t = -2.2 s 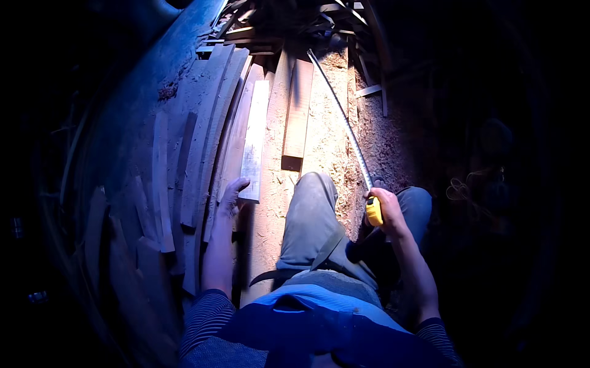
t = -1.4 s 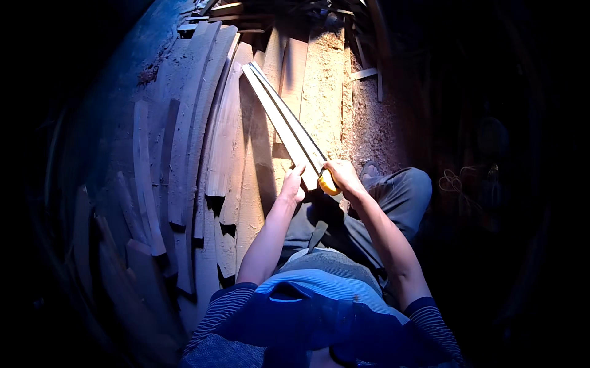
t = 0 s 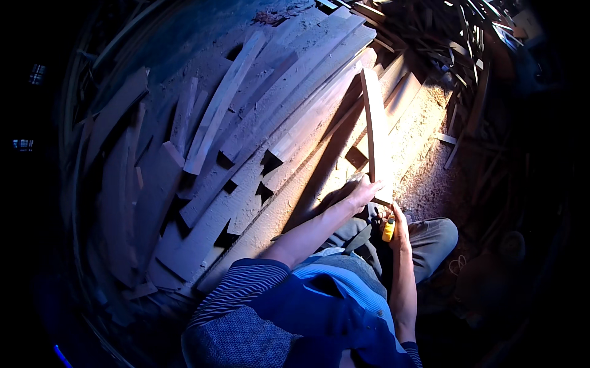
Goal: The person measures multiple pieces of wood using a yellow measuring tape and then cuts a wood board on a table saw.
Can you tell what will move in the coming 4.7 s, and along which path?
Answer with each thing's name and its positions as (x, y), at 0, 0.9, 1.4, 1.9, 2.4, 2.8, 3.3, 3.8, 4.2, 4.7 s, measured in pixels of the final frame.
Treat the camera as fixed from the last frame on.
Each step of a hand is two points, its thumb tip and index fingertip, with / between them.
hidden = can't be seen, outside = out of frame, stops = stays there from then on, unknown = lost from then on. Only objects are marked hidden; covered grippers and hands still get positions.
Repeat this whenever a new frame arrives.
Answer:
yellow tape measure: (388, 230) (380, 219) (379, 221) (384, 222) (374, 230) (382, 224) (383, 233) (376, 232) (381, 226) (398, 226)
pale wooden plank: (376, 133) (373, 133) (374, 135) (381, 137) (370, 142) (376, 145) (376, 145) (381, 151) (378, 145) (390, 142)
narrow squared wooden plank: (219, 101) (226, 94) (253, 132) (303, 122) (317, 126) (346, 127) (379, 129) (371, 133) (373, 132) (381, 133)
left hand: (382, 181)/(381, 178) (212, 135)/(198, 126) (245, 163)/(267, 159) (297, 160)/(307, 157) (333, 168)/(327, 157) (357, 174)/(345, 156) (375, 180)/(372, 158) (373, 165)/(374, 164) (375, 167)/(380, 172) (394, 171)/(394, 171)
right hand: (394, 204)/(386, 206) (381, 201)/(377, 202) (378, 200)/(373, 200) (387, 199)/(384, 202) (369, 208)/(365, 213) (385, 203)/(386, 199) (389, 214)/(385, 207) (381, 211)/(380, 206) (385, 201)/(374, 205) (402, 199)/(388, 202)

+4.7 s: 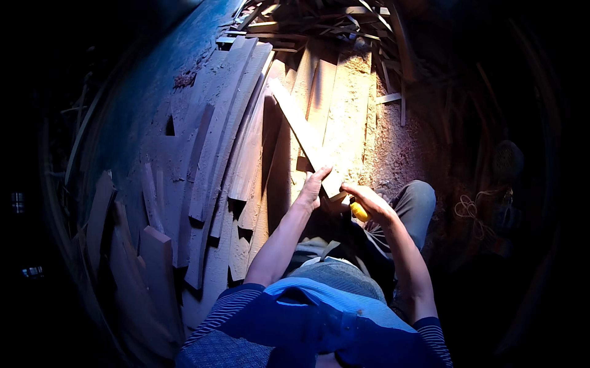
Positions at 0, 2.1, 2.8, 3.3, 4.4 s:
yellow tape measure: (359, 211) (373, 351) hidden hidden outside
pale wooden plank: (310, 141) outside outside outside hidden
narrow squared wooden plank: (303, 136) outside outside outside hidden
left hand: (329, 164)/(333, 162) outside outside outside outside
right hand: (346, 186)/(340, 194) (353, 363)/(354, 356) outside outside outside

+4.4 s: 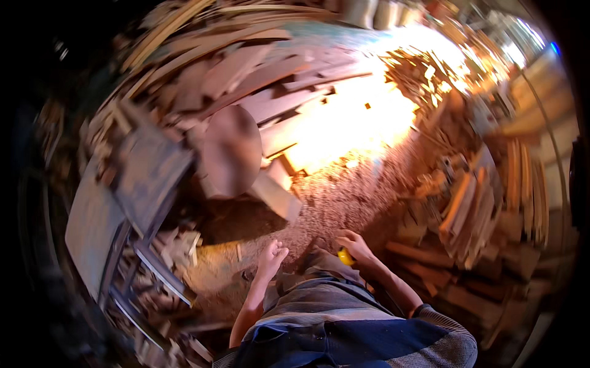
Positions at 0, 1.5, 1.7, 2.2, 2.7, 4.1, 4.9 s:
yellow tape measure: (346, 256) (411, 178) (411, 159) (412, 138) (409, 125) (418, 132) (417, 130)
wide pale wooden board: hidden (361, 91) (361, 91) (361, 91) (355, 91) (384, 96) (377, 97)
left hand: (285, 249)/(281, 243) (358, 120)/(346, 123) (356, 113)/(345, 115) (355, 92)/(352, 93) (332, 95)/(328, 97) (383, 96)/(386, 102) (371, 102)/(377, 105)
right hand: (338, 239)/(335, 235) (413, 170)/(410, 172) (413, 153)/(409, 154) (413, 134)/(411, 135) (414, 123)/(410, 123) (426, 130)/(423, 131) (425, 128)/(423, 130)

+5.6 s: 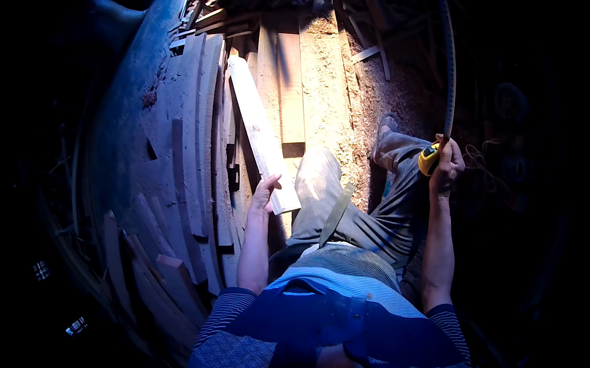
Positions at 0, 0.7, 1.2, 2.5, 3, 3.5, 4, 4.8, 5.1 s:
yellow tape measure: (429, 158) (412, 163) (415, 159) (401, 116) (401, 116) (432, 114) (426, 129) stops
wide pale wooden board: (260, 134) (229, 140) (234, 167) (180, 185) (174, 203) stops
left hand: (276, 172)/(283, 170) (254, 221)/(276, 187) (237, 224)/(264, 202) (226, 231)/(209, 223) (215, 239)/(193, 238) (257, 195)/(247, 187) (308, 140)/(290, 127) (243, 137)/(234, 141) (235, 140)/(236, 147)
right hand: (447, 141)/(439, 135) (416, 136)/(409, 136) (394, 144)/(397, 148) (394, 94)/(389, 96) (396, 92)/(392, 93) (443, 97)/(432, 93) (438, 109)/(428, 108) stops

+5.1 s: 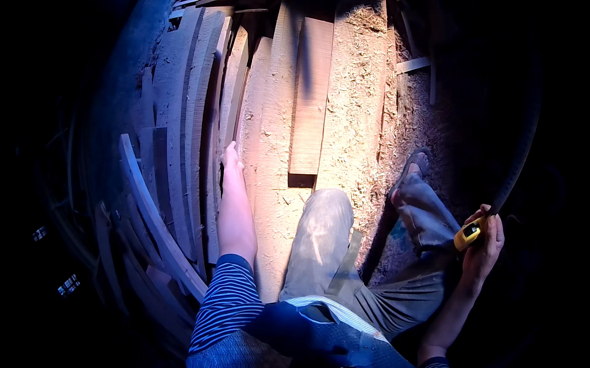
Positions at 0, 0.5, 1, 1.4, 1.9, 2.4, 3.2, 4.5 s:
yellow tape measure: (470, 234) (468, 234) (466, 231) (469, 228) (467, 213) (464, 211) (464, 212) (469, 204)
slim wooden batten: (232, 89) (234, 88) (237, 84) (260, 87) (269, 70) (269, 109) (299, 88) (156, 227)
left hand: (235, 141)/(235, 146) (230, 138)/(234, 144) (240, 136)/(239, 151) (260, 130)/(260, 141) (286, 114)/(278, 116) (285, 196)/(284, 184) (307, 168)/(293, 154) (174, 243)/(146, 240)
right hand: (492, 217)/(481, 206) (488, 224)/(478, 210) (486, 220)/(476, 207) (489, 210)/(479, 198) (485, 190)/(480, 182) (483, 189)/(477, 182) (484, 189)/(477, 183) (487, 182)/(479, 175)

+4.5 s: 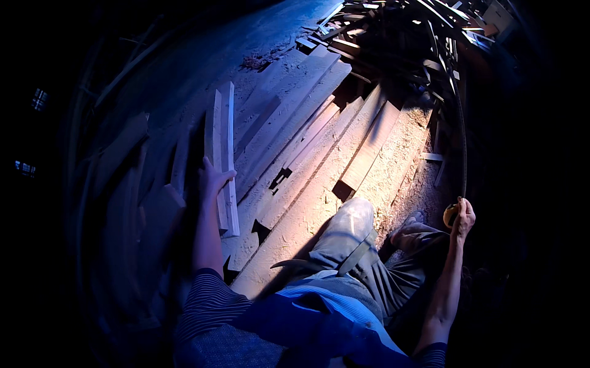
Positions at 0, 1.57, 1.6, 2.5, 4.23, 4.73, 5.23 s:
yellow tape measure: (452, 215) (497, 257) (497, 263) hidden hidden hidden hidden
wide pale wooden board: (228, 156) (450, 228) (450, 233) outside outside hidden hidden
slim wooden batten: (214, 158) (492, 237) (490, 248) hidden outside outside hidden
left hand: (231, 175)/(202, 159) (504, 293)/(471, 244) (503, 301)/(469, 249) unknown
right hand: (463, 199)/(459, 198) (504, 214)/(477, 231) (505, 219)/(479, 235) unknown

